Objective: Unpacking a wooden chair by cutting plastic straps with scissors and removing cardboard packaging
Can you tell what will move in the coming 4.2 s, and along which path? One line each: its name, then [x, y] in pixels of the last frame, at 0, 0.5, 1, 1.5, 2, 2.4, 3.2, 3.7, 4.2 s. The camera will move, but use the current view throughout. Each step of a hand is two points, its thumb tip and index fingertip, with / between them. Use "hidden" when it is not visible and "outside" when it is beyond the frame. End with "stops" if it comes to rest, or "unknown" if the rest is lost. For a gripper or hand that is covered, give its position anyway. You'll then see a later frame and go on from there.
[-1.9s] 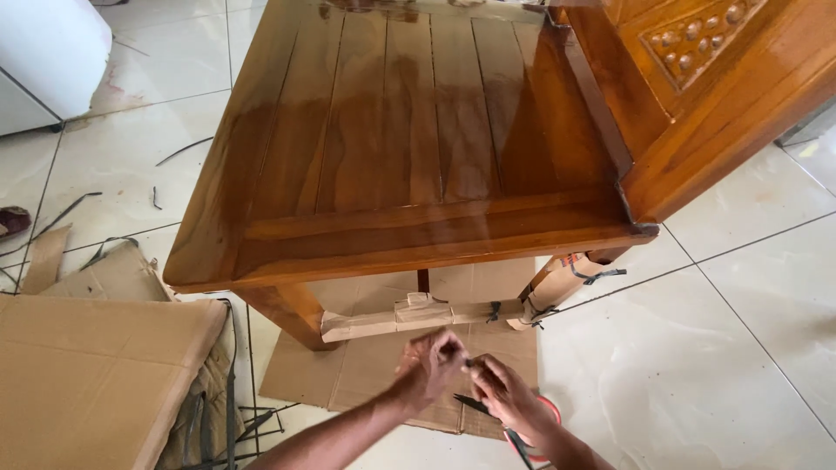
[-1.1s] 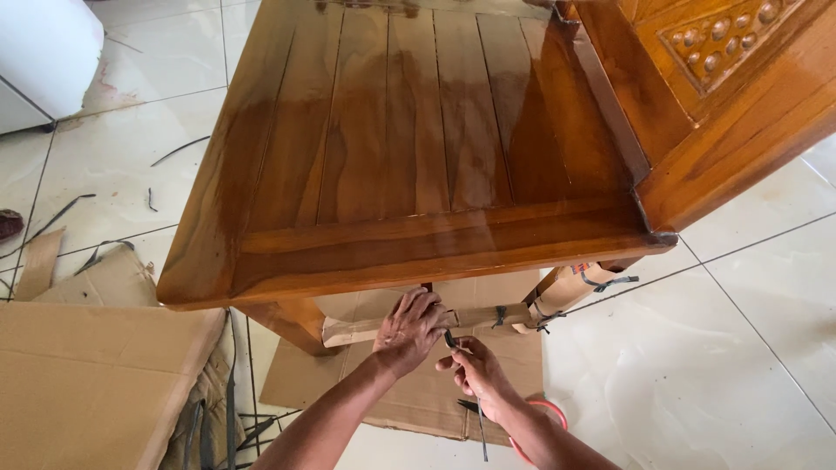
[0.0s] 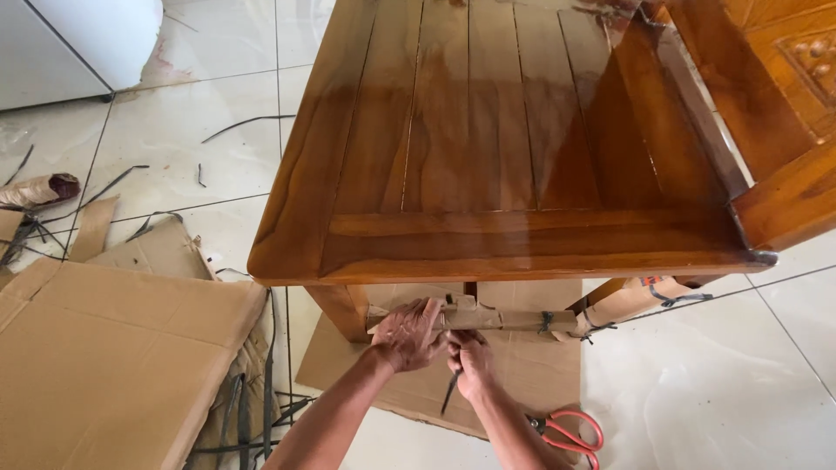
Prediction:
short black plastic strap: [453, 379] [446, 370] [443, 364] [451, 360] [455, 330] [458, 326] [456, 320] stops
left hand: [447, 332]/[438, 304] [446, 306]/[433, 302] [448, 310]/[433, 315] [449, 309]/[444, 311] [452, 305]/[452, 302] [458, 314]/[458, 308] [459, 325]/[462, 313] [448, 320]/[448, 315] [446, 320]/[450, 315]

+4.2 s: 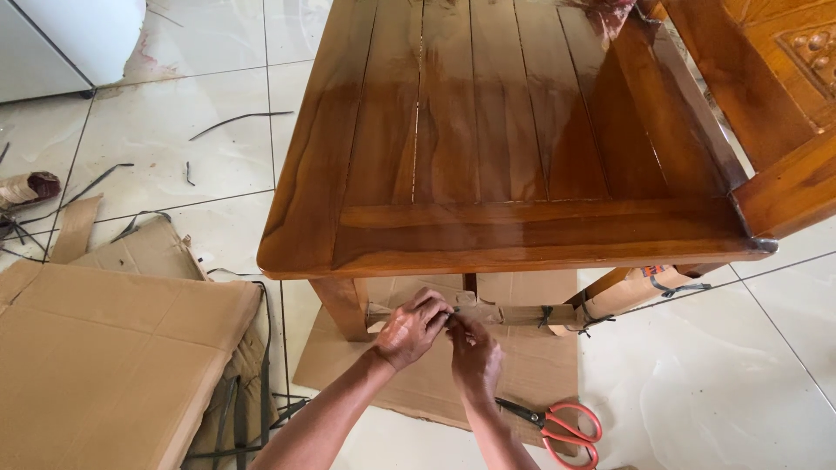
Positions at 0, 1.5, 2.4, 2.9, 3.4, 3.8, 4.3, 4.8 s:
left hand: [445, 315]/[449, 309] [446, 300]/[443, 297] [453, 305]/[450, 307] [449, 306]/[448, 305] [451, 307]/[448, 301] [454, 314]/[444, 291] [458, 312]/[450, 294] [459, 313]/[453, 282]
right hand: [453, 327]/[453, 320] [460, 341]/[456, 326] [464, 336]/[458, 347] [455, 353]/[455, 344] [462, 343]/[456, 331] [456, 334]/[453, 323] [455, 330]/[450, 318] [458, 319]/[461, 312]

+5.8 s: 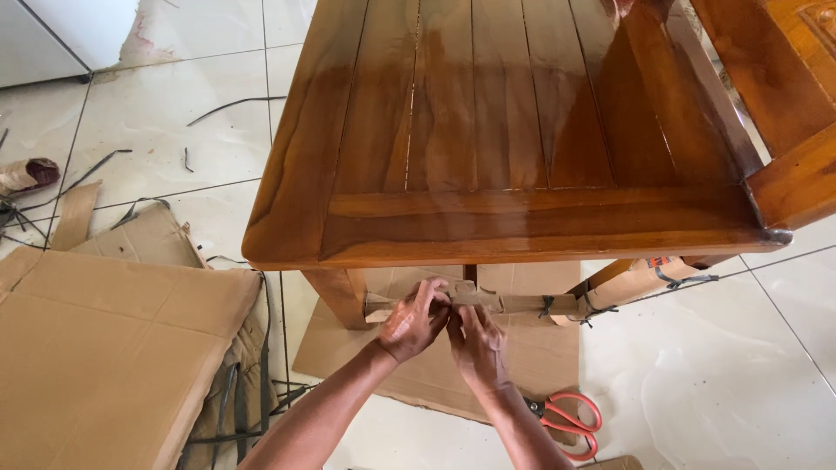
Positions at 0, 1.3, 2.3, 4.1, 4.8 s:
left hand: [449, 311]/[443, 282] [446, 312]/[446, 310] [442, 308]/[443, 307] [394, 304]/[417, 288] [390, 305]/[404, 286]
right hand: [452, 316]/[455, 314] [456, 318]/[453, 312] [458, 322]/[460, 320] [449, 370]/[456, 372] [440, 399]/[445, 397]

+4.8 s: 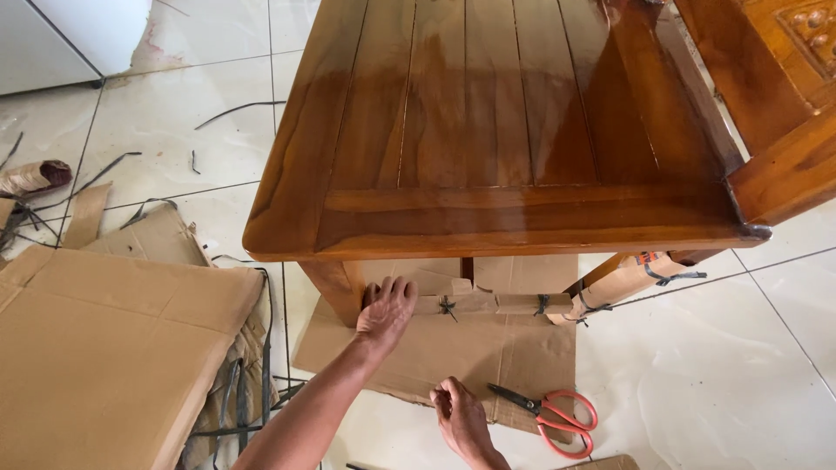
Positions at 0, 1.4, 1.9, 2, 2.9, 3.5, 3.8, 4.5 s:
long black plastic strap: hidden [255, 389] [296, 463] outside outside [301, 465] [346, 434] [377, 411]
left hand: [387, 306]/[402, 287] [262, 460]/[250, 453] outside outside outside outside [361, 460]/[367, 457] [393, 447]/[390, 444]
right hand: [436, 400]/[441, 398] [393, 420]/[399, 417] [269, 428]/[276, 443] [269, 422]/[267, 428] outside outside outside [399, 434]/[406, 438]

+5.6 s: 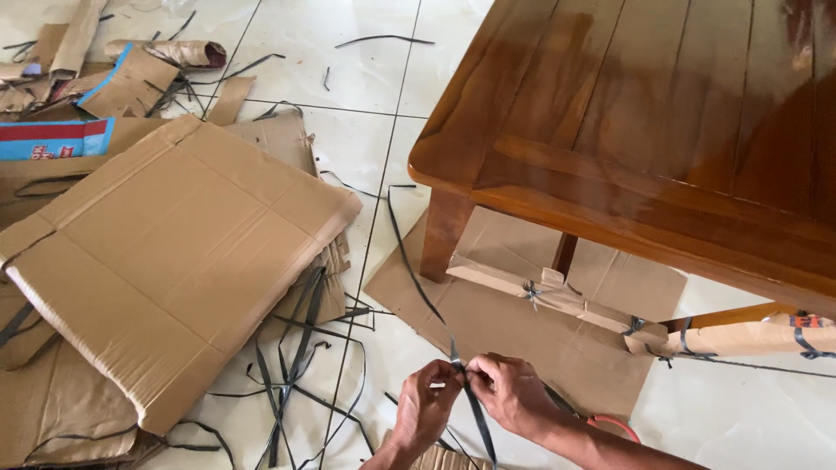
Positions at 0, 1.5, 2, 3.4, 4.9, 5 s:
long black plastic strap: [455, 355] [420, 364] [429, 377] hidden [503, 349] [509, 344]
left hand: [460, 381]/[461, 382] [281, 320]/[261, 318] [413, 398]/[409, 365] [380, 339]/[384, 337] [490, 334]/[486, 336] [490, 318]/[486, 317]
right hand: [473, 376]/[473, 377] [576, 371]/[583, 362] [478, 392]/[473, 385] [531, 440]/[532, 413] [512, 363]/[509, 371] [516, 358]/[515, 370]

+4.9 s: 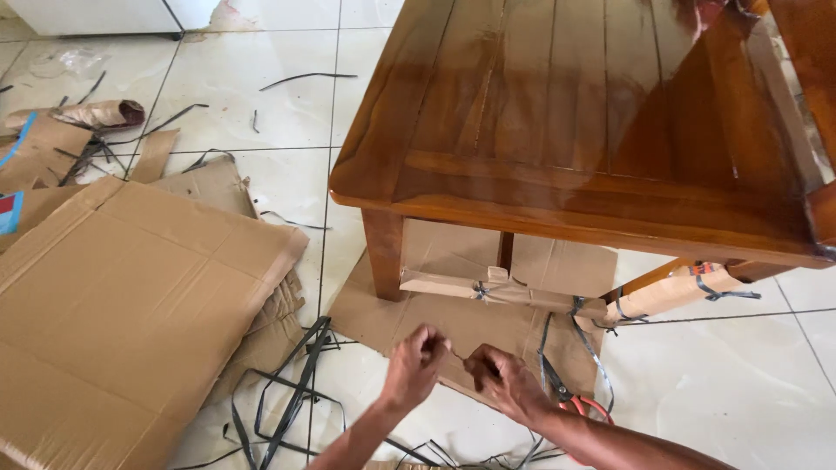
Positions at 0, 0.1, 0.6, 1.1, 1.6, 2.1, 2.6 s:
long black plastic strap: [460, 358] [465, 351] [458, 332] [446, 381] [438, 377] [440, 377] [434, 332]
left hand: [445, 346]/[442, 349] [442, 330]/[439, 330] [423, 295]/[435, 271] [432, 294]/[438, 287] [449, 292]/[447, 278] [450, 282]/[449, 284] [426, 311]/[426, 306]
right hand: [470, 370]/[469, 378] [473, 364]/[475, 376] [458, 336]/[457, 345] [441, 302]/[442, 306] [442, 304]/[430, 296] [440, 317]/[435, 315] [433, 317]/[430, 312]

